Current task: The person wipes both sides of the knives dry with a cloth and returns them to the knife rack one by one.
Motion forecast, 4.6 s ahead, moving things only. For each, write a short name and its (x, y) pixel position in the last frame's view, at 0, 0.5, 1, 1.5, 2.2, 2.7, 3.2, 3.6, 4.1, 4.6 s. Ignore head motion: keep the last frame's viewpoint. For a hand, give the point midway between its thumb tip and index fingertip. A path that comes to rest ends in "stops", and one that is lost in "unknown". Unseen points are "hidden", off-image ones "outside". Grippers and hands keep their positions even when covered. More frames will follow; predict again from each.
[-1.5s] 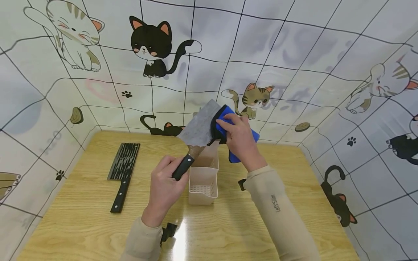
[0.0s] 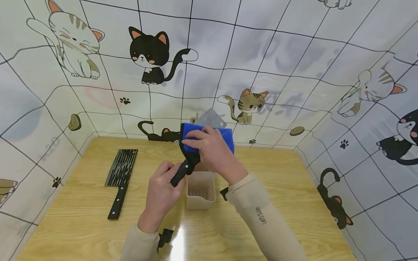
blue cloth with black trim: (207, 143) (217, 138) (219, 136) (218, 137) (212, 150) (209, 155) (208, 154) (214, 149) (224, 145) (221, 148)
right hand: (192, 144) (208, 130) (221, 124) (220, 129) (201, 149) (195, 158) (197, 158) (205, 150) (216, 139) (213, 143)

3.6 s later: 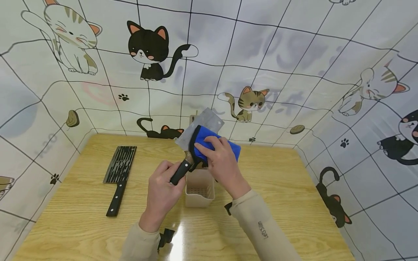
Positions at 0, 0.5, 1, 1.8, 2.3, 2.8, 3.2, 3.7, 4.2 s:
blue cloth with black trim: (214, 147) (224, 143) (221, 147) (212, 153) (209, 154) (220, 144) (226, 134) (224, 134) (210, 146)
right hand: (204, 148) (216, 137) (213, 142) (199, 156) (197, 157) (209, 142) (218, 129) (216, 129) (200, 146)

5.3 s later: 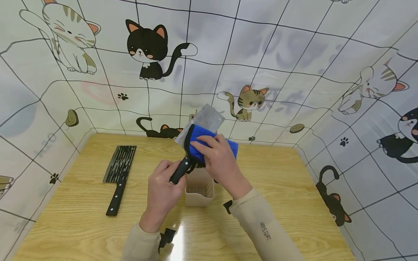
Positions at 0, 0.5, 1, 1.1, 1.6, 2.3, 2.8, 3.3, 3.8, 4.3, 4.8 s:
silver cleaver with black handle: (195, 135) (195, 136) (194, 138) (194, 138) (192, 136) (193, 135) (197, 139) (200, 140) (200, 143) (197, 149) (199, 147)
blue cloth with black trim: (210, 146) (219, 140) (220, 140) (219, 141) (209, 150) (209, 151) (220, 141) (224, 130) (218, 131) (207, 140) (209, 136)
left hand: (185, 167) (185, 168) (184, 168) (184, 168) (185, 168) (185, 168) (189, 170) (191, 170) stops
right hand: (200, 146) (209, 134) (212, 133) (210, 135) (200, 146) (200, 149) (218, 132) (232, 120) (227, 124) (213, 134) (216, 129)

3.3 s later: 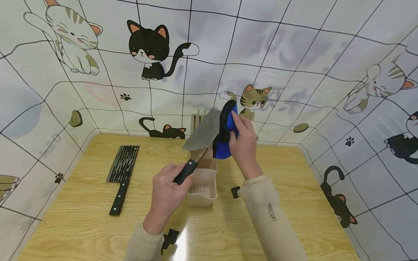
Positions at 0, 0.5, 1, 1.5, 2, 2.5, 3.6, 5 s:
silver cleaver with black handle: (201, 140) (202, 144) (199, 149) (200, 147) (205, 145) (202, 144) (201, 142) (198, 138)
blue cloth with black trim: (226, 130) (219, 131) (209, 140) (211, 136) (223, 124) (219, 128) (216, 128) (214, 139)
left hand: (192, 170) (195, 171) (194, 169) (194, 172) (196, 178) (194, 177) (192, 176) (188, 173)
right hand: (234, 120) (229, 124) (215, 134) (218, 129) (230, 115) (226, 119) (222, 120) (204, 139)

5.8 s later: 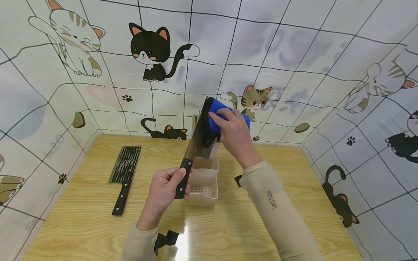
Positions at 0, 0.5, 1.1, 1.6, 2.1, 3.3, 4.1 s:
silver cleaver with black handle: (201, 140) (199, 136) (199, 132) (200, 134) (201, 135) (187, 135) (188, 132)
blue cloth with black trim: (223, 122) (215, 133) (211, 147) (214, 137) (216, 132) (247, 161) (248, 180)
left hand: (191, 173) (190, 172) (190, 168) (191, 168) (191, 169) (178, 167) (176, 163)
right hand: (217, 118) (209, 133) (198, 149) (205, 136) (213, 130) (251, 149) (253, 166)

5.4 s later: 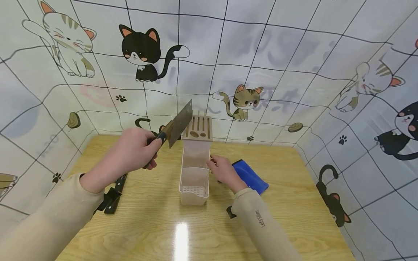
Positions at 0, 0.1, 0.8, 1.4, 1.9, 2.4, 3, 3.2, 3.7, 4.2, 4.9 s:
silver cleaver with black handle: (174, 128) (172, 128) (172, 126) (174, 125) (176, 117) (177, 113) (177, 116) (178, 116) (180, 116) stops
left hand: (159, 150) (158, 147) (156, 137) (161, 132) (167, 112) (165, 102) (168, 91) (170, 91) (171, 97) (177, 94) (181, 97)

